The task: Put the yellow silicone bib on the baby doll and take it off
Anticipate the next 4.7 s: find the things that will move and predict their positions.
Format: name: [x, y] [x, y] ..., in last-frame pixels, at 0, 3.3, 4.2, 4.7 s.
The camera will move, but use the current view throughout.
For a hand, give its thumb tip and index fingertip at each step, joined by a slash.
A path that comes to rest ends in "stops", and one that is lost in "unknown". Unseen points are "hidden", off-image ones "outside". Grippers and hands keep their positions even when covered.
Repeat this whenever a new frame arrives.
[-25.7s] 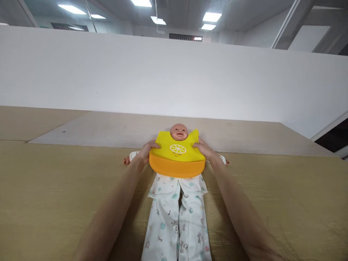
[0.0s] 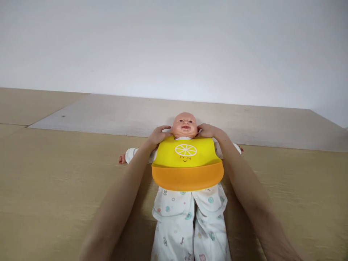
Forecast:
yellow silicone bib with orange pocket: [187, 161] [192, 179] stops
baby doll in white pajamas: [189, 192] [189, 192] [187, 190] [185, 180]
left hand: [174, 135]/[173, 128] [159, 208]/[150, 214] [163, 196]/[171, 176] [157, 191]/[160, 173]
right hand: [196, 139]/[195, 137] [228, 207]/[229, 205] unknown

